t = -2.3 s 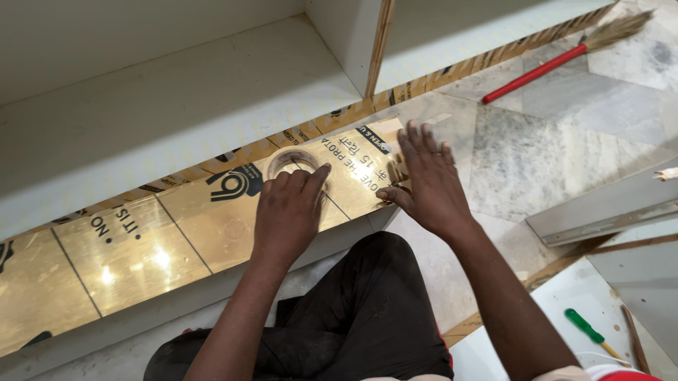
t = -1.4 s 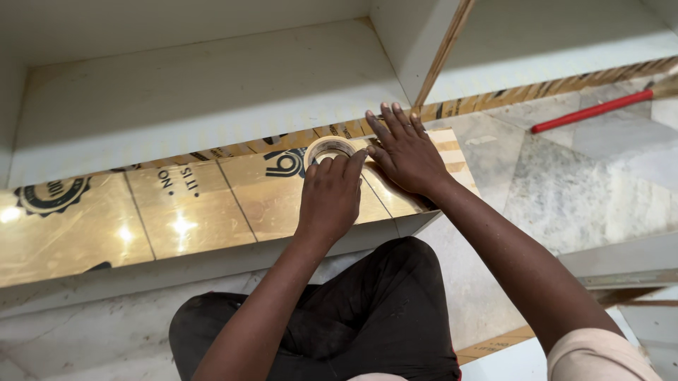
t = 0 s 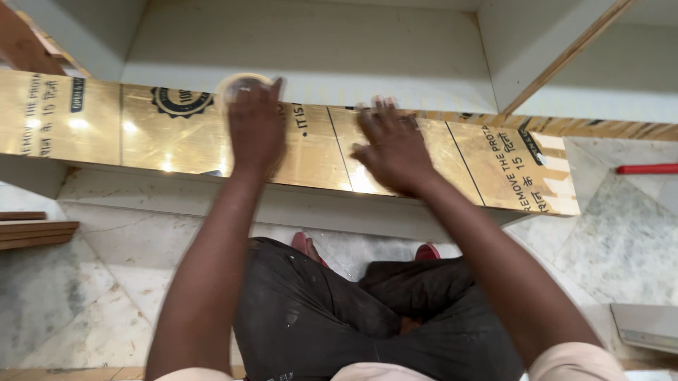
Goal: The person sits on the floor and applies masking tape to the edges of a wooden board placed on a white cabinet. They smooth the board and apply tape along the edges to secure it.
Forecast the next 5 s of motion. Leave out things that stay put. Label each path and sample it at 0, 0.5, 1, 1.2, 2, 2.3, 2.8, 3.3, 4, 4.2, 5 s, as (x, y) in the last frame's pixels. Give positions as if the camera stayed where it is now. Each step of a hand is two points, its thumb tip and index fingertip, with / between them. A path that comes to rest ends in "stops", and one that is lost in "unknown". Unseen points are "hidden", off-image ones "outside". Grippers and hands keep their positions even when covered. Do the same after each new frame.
roll of masking tape: (246, 93) (305, 97) (336, 98) (394, 133) (511, 259) (524, 266) (534, 262) (535, 261) (519, 260) (513, 253) hidden
left hand: (272, 109)/(273, 79) (339, 127)/(339, 91) (359, 124)/(366, 92) (400, 164)/(397, 137) (525, 269)/(525, 246) (539, 254)/(530, 246) (565, 200)/(556, 194) (559, 192)/(551, 186) (554, 196)/(561, 166) (548, 193)/(560, 158) (552, 212)/(562, 194)
right hand: (358, 148)/(368, 109) (416, 150)/(433, 112) (440, 225)/(456, 186) (458, 265)/(468, 257) (495, 291)/(510, 277) (509, 290)/(517, 278) (554, 247)/(550, 238) (553, 242)/(548, 232) (538, 236)/(527, 232) (532, 231)/(520, 229) (518, 220)/(510, 213)

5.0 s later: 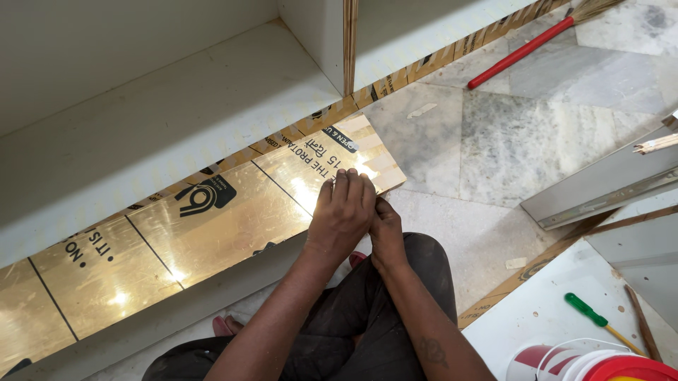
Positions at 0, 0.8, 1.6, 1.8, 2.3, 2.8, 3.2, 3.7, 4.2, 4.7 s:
roll of masking tape: hidden hidden hidden (355, 219) (359, 219) (339, 262) (318, 269) (323, 264) (329, 271) (328, 271)
left hand: (362, 195)/(359, 177) (366, 192)/(361, 195) (358, 220)/(343, 190) (361, 223)/(343, 190) (354, 227)/(348, 190) (326, 225)/(321, 188) (315, 260)/(307, 237) (328, 230)/(319, 225) (317, 216)/(311, 214) (312, 211)/(305, 209)
right hand: (363, 204)/(358, 200) (331, 209)/(328, 200) (373, 213)/(351, 199) (373, 214)/(353, 195) (375, 219)/(363, 202) (340, 254)/(347, 226) (308, 276)/(320, 225) (311, 263)/(339, 215) (329, 251)/(370, 204) (327, 246)/(335, 234)

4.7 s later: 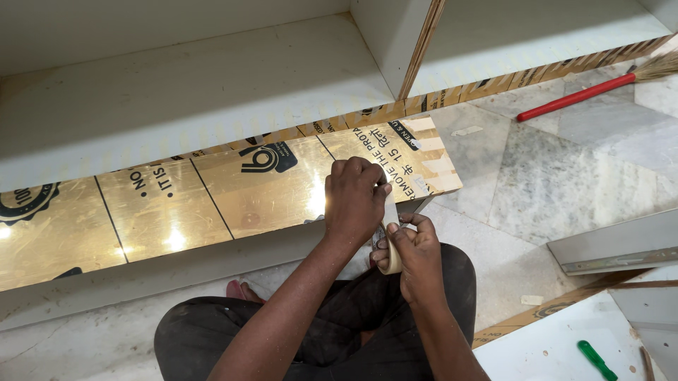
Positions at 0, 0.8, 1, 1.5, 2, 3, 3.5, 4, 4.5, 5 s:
roll of masking tape: (388, 249) (379, 244) (377, 242) hidden hidden (384, 227) (380, 222) (364, 272) (356, 267) (360, 264)
left hand: (388, 189)/(382, 185) (385, 190)/(363, 169) (385, 186)/(366, 167) (388, 215)/(384, 185) (389, 196)/(383, 195) (383, 203)/(383, 185) (377, 208)/(373, 188) (368, 241)/(356, 227) (364, 231)/(356, 224) (360, 207)/(351, 204)
right hand: (394, 224)/(398, 217) (388, 223)/(381, 222) (386, 223)/(378, 224) (380, 219)/(377, 210) (370, 201)/(374, 185) (399, 210)/(390, 196) (402, 207)/(389, 187) (359, 272)/(366, 229) (348, 261)/(374, 216) (362, 248)/(377, 228)

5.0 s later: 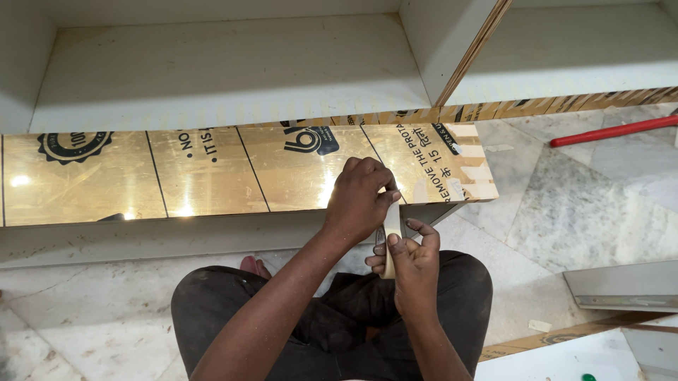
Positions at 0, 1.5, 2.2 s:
roll of masking tape: (388, 251) (367, 240) hidden
left hand: (397, 196)/(389, 192) (389, 190)/(380, 136) (377, 199)/(378, 184)
right hand: (393, 235)/(408, 220) (379, 222)/(380, 219) (380, 210)/(379, 198)

